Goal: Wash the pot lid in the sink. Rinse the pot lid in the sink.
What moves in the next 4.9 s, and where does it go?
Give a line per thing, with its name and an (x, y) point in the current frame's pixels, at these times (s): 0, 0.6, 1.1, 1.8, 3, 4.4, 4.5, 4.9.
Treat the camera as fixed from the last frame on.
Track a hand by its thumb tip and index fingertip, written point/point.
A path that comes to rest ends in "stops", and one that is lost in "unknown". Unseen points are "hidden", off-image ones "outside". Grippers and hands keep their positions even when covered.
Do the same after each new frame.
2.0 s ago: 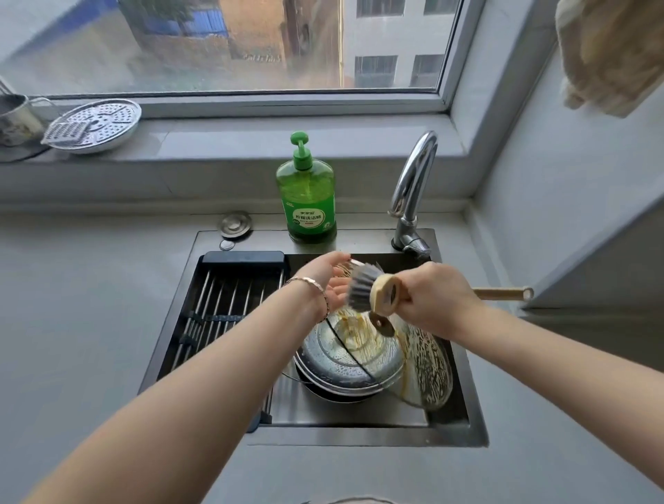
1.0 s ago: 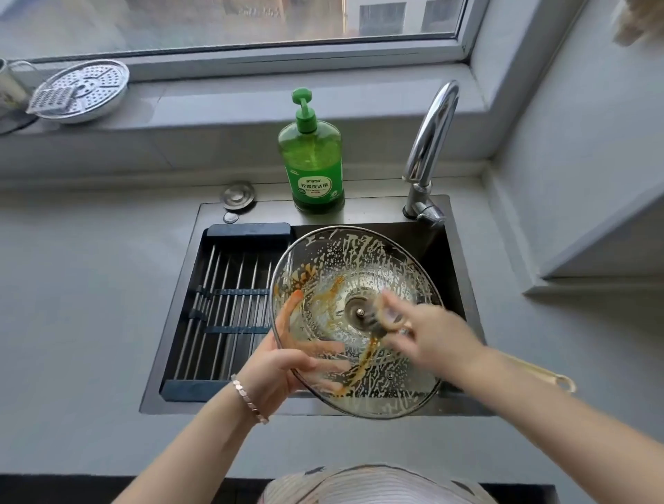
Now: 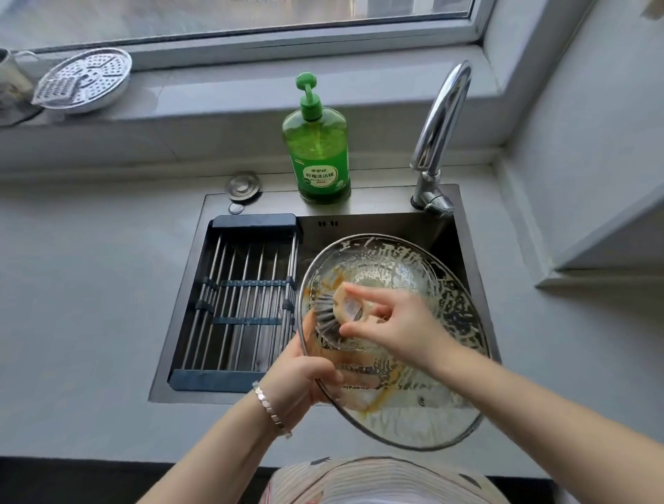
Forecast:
glass pot lid: (392, 341) (391, 343) (388, 326) (360, 297) (354, 315) (381, 315) (376, 306) (361, 263)
wooden-handled dish brush: (348, 310) (332, 291) (367, 251) (357, 327) (426, 329) (356, 253) (375, 261) (426, 219)
left hand: (340, 386)/(350, 310) (333, 384)/(351, 323) (332, 370)/(343, 287) (315, 350)/(313, 266) (306, 357)/(309, 286) (336, 339)/(338, 270) (325, 329)/(332, 261) (321, 284)/(327, 218)
right hand: (339, 328)/(335, 281) (321, 317)/(319, 262) (355, 269)/(361, 221) (353, 351)/(346, 299) (408, 344)/(402, 309) (348, 266)/(354, 236) (371, 251)/(368, 245) (426, 203)/(435, 233)

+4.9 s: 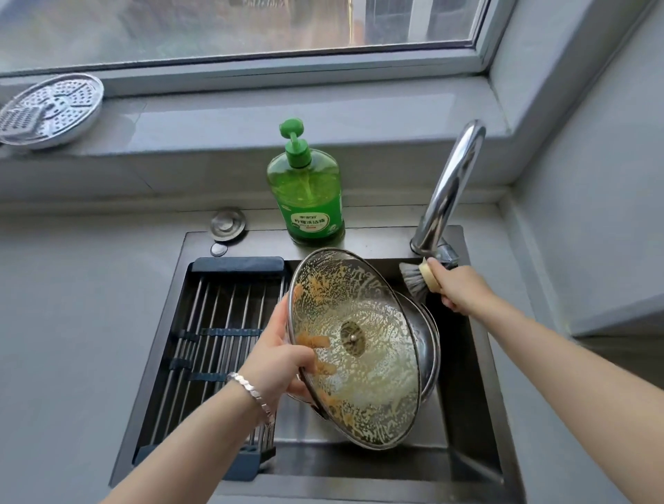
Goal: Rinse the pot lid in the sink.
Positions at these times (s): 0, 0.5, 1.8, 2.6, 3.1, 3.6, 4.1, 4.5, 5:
glass pot lid: (354, 345) (358, 329) (380, 366) (393, 393) (402, 388) (346, 364) (345, 337) (331, 318) (360, 347)
wooden-handled dish brush: (427, 276) (420, 266) (409, 363) (351, 338) (370, 299) (419, 350) (377, 218) (369, 242) (333, 280)
chrome gooseneck faucet: (449, 187) (457, 190) (452, 188) (452, 188) (452, 188) (452, 188) (430, 147) (424, 158) (426, 155)
left hand: (306, 371)/(314, 289) (311, 352)/(316, 274) (333, 393)/(333, 310) (340, 416)/(350, 330) (350, 416)/(347, 318) (306, 392)/(310, 303) (304, 360)/(299, 278) (290, 341)/(287, 260) (311, 364)/(318, 278)
right hand: (428, 259)/(438, 294) (426, 260)/(427, 266) (384, 348)/(387, 330) (342, 330)/(347, 305) (363, 290)/(365, 280) (413, 307)/(410, 343) (374, 179)/(372, 213) (378, 205)/(370, 241) (318, 281)/(325, 257)

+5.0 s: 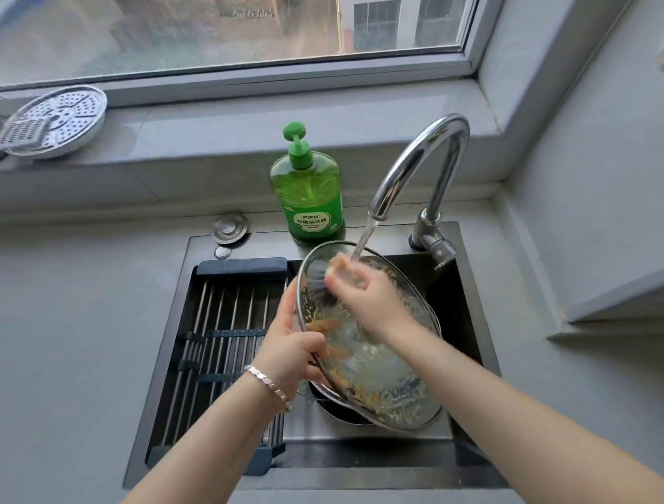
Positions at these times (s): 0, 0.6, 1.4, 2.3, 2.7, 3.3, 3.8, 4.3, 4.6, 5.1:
glass pot lid: (367, 337) (359, 339) (351, 325) (344, 321) (359, 320) (338, 306) (325, 332) (372, 361) (408, 350) (336, 296)
wooden-handled dish brush: (338, 274) (358, 287) (417, 262) (410, 268) (317, 275) (355, 362) (408, 363) (492, 408) (487, 362) (409, 305)
left hand: (321, 354)/(324, 273) (313, 366)/(319, 281) (308, 352)/(308, 270) (305, 347)/(300, 265) (313, 347)/(311, 266) (299, 352)/(283, 264) (273, 368)/(269, 280) (301, 402)/(302, 349) (439, 433)/(404, 354) (328, 303)/(341, 308)
right hand: (325, 275)/(330, 253) (341, 275)/(353, 268) (433, 265)/(429, 281) (416, 252)/(421, 279) (308, 276)/(313, 246) (335, 370)/(323, 326) (397, 370)/(396, 339) (440, 359)/(442, 358) (444, 339)/(473, 314) (356, 246)/(379, 249)

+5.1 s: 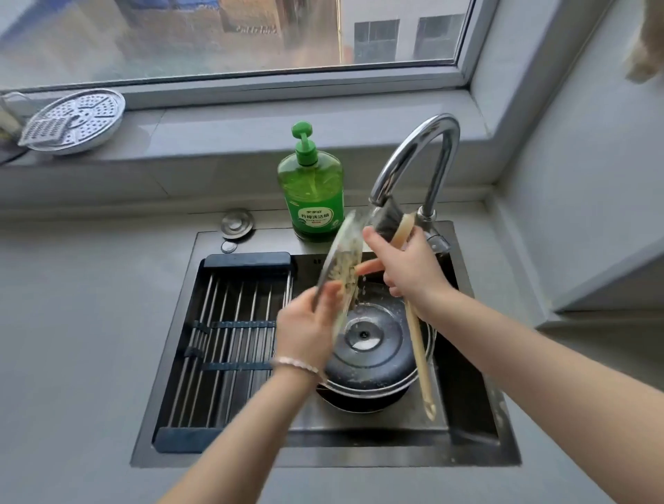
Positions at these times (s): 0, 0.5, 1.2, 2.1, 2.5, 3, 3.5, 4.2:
glass pot lid: (340, 275) (336, 306) (334, 304) (336, 280) (324, 276) (301, 274) (353, 329) (375, 294)
wooden-handled dish brush: (407, 286) (335, 265) (353, 244) (341, 338) (333, 361) (381, 323) (444, 335) (470, 286)
left hand: (334, 278)/(344, 287) (295, 265)/(317, 279) (308, 270)/(320, 277) (291, 253)/(310, 268) (267, 256)/(290, 270) (237, 259)/(265, 271) (260, 310)/(289, 317) (285, 267)/(308, 292)
right hand: (359, 230)/(380, 236) (328, 268)/(326, 238) (341, 232)/(345, 211) (306, 342)/(298, 300) (304, 372)/(295, 332) (370, 325)/(377, 297) (421, 273)/(418, 295) (440, 246)/(451, 261)

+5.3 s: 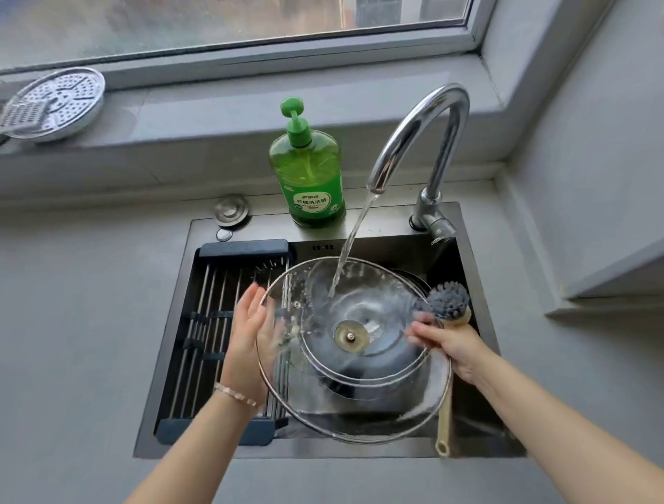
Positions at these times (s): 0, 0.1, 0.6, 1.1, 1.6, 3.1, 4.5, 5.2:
glass pot lid: (354, 345) (358, 336) (400, 320) (338, 324) (295, 314) (264, 336) (301, 292) (258, 329)
wooden-handled dish brush: (448, 343) (457, 331) (470, 242) (432, 332) (390, 302) (329, 339) (379, 294) (311, 308)
left hand: (271, 300)/(275, 283) (265, 298)/(277, 290) (326, 319)/(343, 345) (267, 309)/(269, 316) (242, 305)/(251, 294) (221, 338)/(212, 319) (287, 293)/(263, 301) (246, 320)/(232, 331)
right hand: (412, 329)/(411, 320) (419, 321)/(418, 310) (439, 261)/(439, 265) (401, 318)/(398, 308) (375, 324)/(380, 330) (310, 313)/(302, 317) (354, 266)/(345, 276) (307, 319)/(307, 329)

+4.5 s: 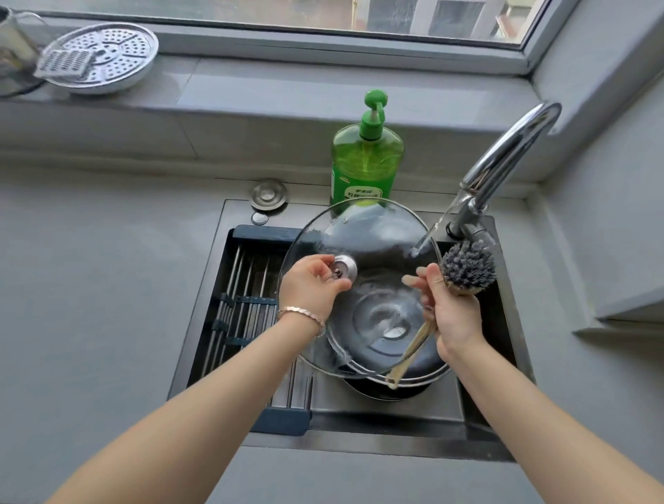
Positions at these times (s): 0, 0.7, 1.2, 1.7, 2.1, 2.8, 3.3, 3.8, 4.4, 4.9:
glass pot lid: (359, 284) (292, 318) (281, 316) stops
wooden-handled dish brush: (451, 293) (356, 302) (458, 346) (496, 340) (525, 332) (575, 288) (394, 299) (396, 263) (402, 286) (387, 263)
stainless steel pot lid: (390, 320) (390, 320) (390, 320) (396, 321) (428, 319) (478, 378) (386, 289) (401, 286) (399, 313) (397, 308)
left hand: (346, 283)/(329, 288) (284, 307)/(270, 317) (353, 360)/(358, 356) (395, 356)/(391, 361) (421, 355)/(412, 353) (436, 370)/(437, 373) (355, 307)/(368, 312) (389, 292)/(401, 287) (362, 304)/(372, 295) (366, 303)/(381, 294)
right hand: (426, 263)/(416, 272) (353, 312)/(349, 323) (448, 362)/(444, 372) (491, 362)/(492, 373) (505, 341)/(511, 355) (539, 303)/(542, 307) (388, 302)/(383, 292) (397, 256)/(398, 256) (377, 253)/(389, 214) (394, 266)/(391, 245)

